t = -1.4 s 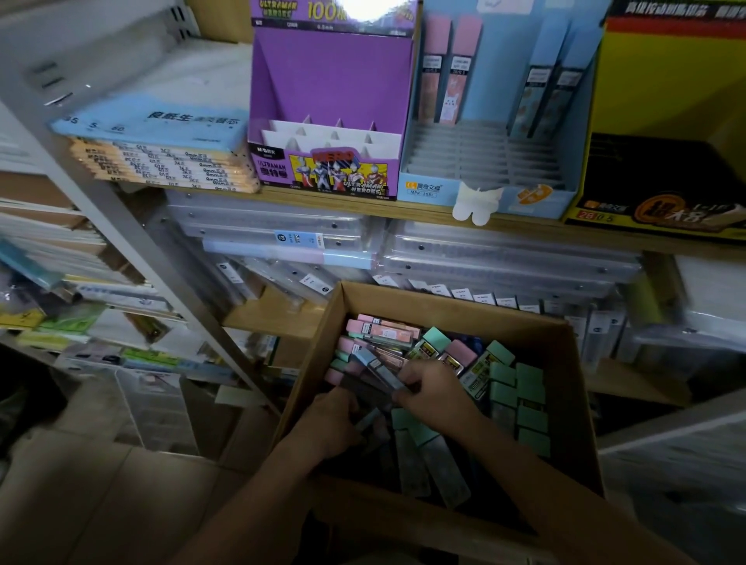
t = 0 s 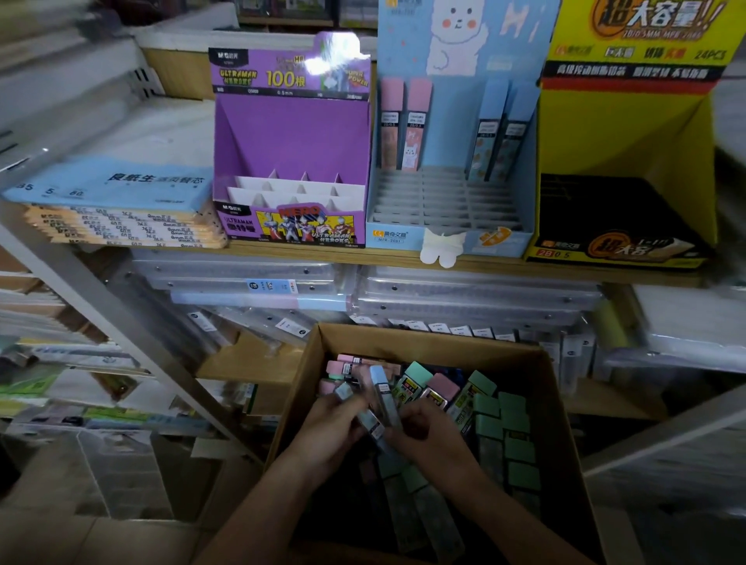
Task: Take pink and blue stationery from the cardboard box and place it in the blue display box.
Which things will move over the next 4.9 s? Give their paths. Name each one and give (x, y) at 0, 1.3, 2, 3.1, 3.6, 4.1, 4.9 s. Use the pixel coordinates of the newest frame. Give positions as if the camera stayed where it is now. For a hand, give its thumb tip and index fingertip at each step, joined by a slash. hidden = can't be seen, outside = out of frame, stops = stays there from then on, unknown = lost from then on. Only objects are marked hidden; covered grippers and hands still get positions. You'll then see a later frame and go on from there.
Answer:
blue pencil lead case: (386, 397) (466, 286) (542, 99) (526, 121) (528, 120) (522, 131) hidden
blue pencil lead case: (366, 418) (424, 323) (380, 242) (409, 236) (409, 235) (411, 238) (416, 235)
pink pencil lead case: (368, 390) (441, 269) (398, 211) (424, 203) (426, 204) (429, 205) (459, 191)
left hand: (372, 392)/(382, 393) (461, 255)/(478, 251) (401, 166)/(426, 180) (426, 159)/(446, 161) (426, 161)/(448, 164) (431, 166)/(449, 165) (466, 165)/(482, 173)
right hand: (386, 433)/(397, 425) (497, 228)/(510, 207) (569, 47)/(579, 35) (538, 82)/(538, 63) (541, 81)/(540, 61) (527, 105)/(520, 95) (488, 118)/(483, 114)

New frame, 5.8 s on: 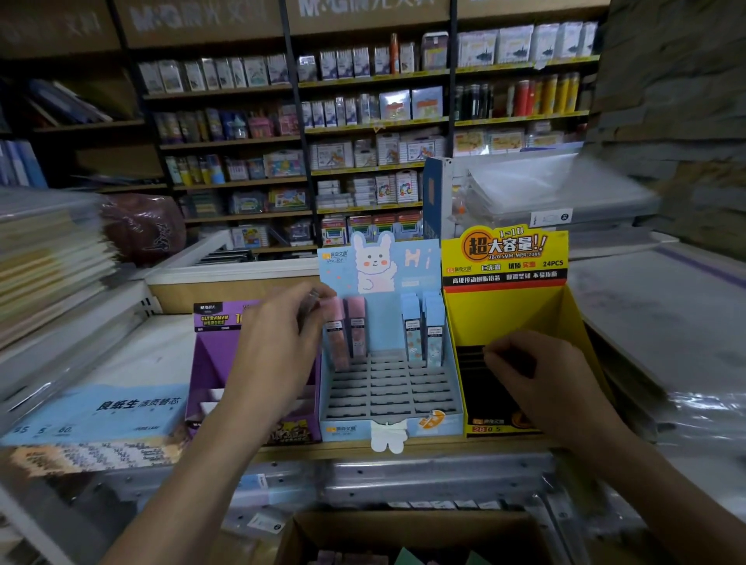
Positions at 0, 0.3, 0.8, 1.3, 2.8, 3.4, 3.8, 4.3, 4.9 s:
blue pencil lead case: hidden hidden hidden hidden (380, 349) (433, 334) (424, 333) (418, 334) (413, 332)
left hand: (328, 306)/(335, 295) (337, 308)/(340, 301) (337, 303)/(340, 294) (334, 310)/(336, 302) (353, 318)/(367, 302) (289, 378)/(284, 387) (287, 382)/(285, 388) stops
right hand: (489, 357)/(484, 356) (495, 360)/(489, 354) (492, 368)/(488, 360) (491, 369)/(488, 363) (422, 384)/(415, 370) (446, 316)/(438, 300) (429, 315)/(424, 299) (417, 315)/(406, 302) (415, 319)/(405, 294)

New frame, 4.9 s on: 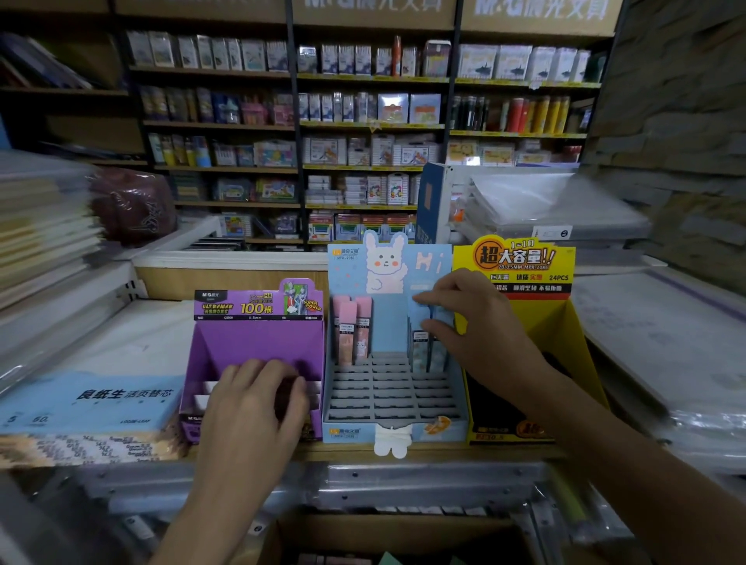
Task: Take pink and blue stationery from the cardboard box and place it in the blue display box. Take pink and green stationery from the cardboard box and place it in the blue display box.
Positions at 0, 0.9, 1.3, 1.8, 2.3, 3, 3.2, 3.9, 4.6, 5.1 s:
left hand: (294, 383)/(292, 385) outside outside outside outside outside outside outside outside outside
right hand: (426, 323)/(418, 296) outside outside outside/(325, 558) outside outside outside outside outside outside

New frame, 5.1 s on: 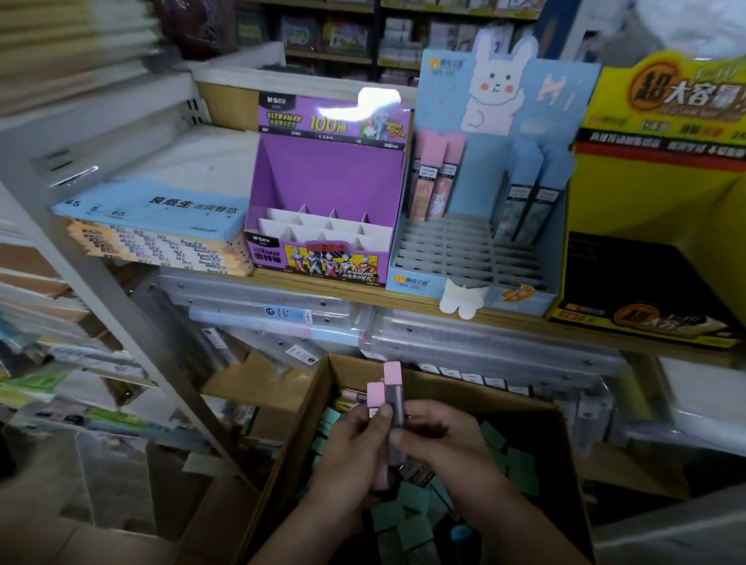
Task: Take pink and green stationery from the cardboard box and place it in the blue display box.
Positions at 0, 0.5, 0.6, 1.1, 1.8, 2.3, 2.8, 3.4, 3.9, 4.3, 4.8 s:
pink pencil lead case: (395, 412) (439, 365) (448, 347) (481, 266) (488, 109) (448, 119) (431, 127) (430, 126) outside stops
pink pencil lead case: (378, 433) (404, 389) (408, 364) (417, 312) (326, 208) (322, 212) (327, 212) (352, 204) (395, 197) (472, 116) (441, 152)
pink pencil lead case: hidden hidden hidden hidden (331, 219) (327, 223) (329, 222) (345, 223) (375, 221) (348, 213) (335, 200)
left hand: (388, 408)/(402, 410) (424, 358)/(438, 340) (429, 340)/(440, 320) (435, 278)/(454, 262) (362, 207)/(360, 241) (350, 213)/(372, 216) (350, 208)/(371, 214) (376, 194)/(376, 217) (403, 186)/(418, 205) (348, 171)/(381, 176) (337, 157)/(359, 162)
right hand: (394, 435)/(387, 412) (419, 401)/(444, 408) (432, 372)/(456, 385) (482, 235)/(475, 249) (486, 144)/(506, 110) (473, 127)/(462, 126) (465, 146)/(458, 119) (458, 137)/(452, 115) (419, 175)/(422, 175) (501, 89)/(504, 83) (458, 138)/(458, 133)

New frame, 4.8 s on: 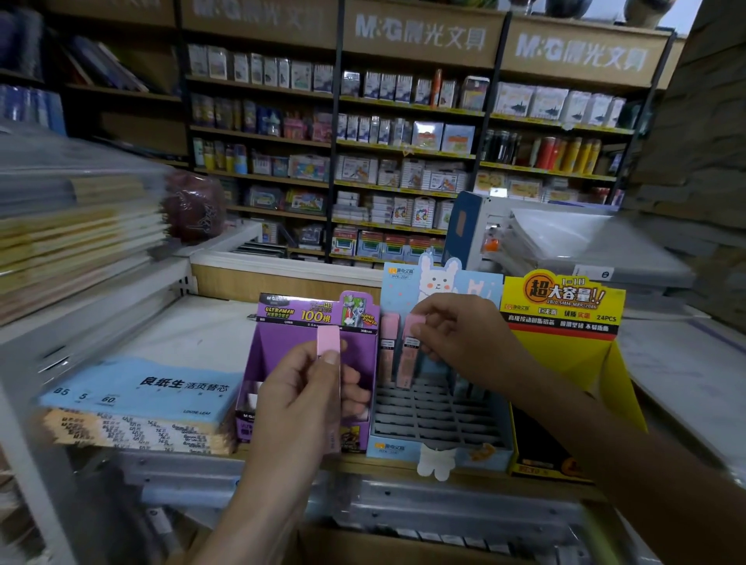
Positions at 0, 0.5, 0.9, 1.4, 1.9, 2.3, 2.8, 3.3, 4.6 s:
pink pencil lead case: (410, 350) (393, 347) (397, 347) (389, 355) (387, 341) stops
pink pencil lead case: (330, 389) (326, 385) (327, 386) (328, 387) (361, 377) (399, 385) (402, 353) stops
left hand: (330, 352)/(351, 361) (325, 346)/(344, 354) (325, 347)/(345, 359) (328, 350)/(348, 359) (368, 362)/(383, 355) (412, 356)/(421, 346) (410, 334)/(430, 311) (408, 336)/(424, 321) (397, 340)/(421, 323)
right hand: (417, 324)/(417, 320) (395, 318)/(390, 315) (398, 317)/(396, 315) (392, 334)/(396, 328) (402, 328)/(397, 333) (426, 349)/(424, 347) (536, 388)/(532, 390) (552, 423)/(552, 434) (552, 423)/(553, 434)

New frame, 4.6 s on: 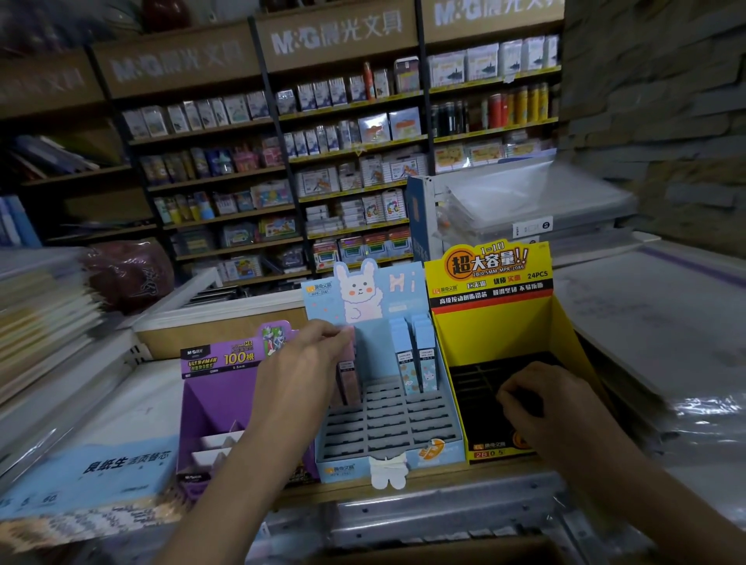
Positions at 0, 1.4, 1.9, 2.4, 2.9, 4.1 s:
left hand: (327, 357)/(348, 333) outside outside outside outside outside/(389, 552)
right hand: (501, 398)/(502, 410) outside outside outside outside outside

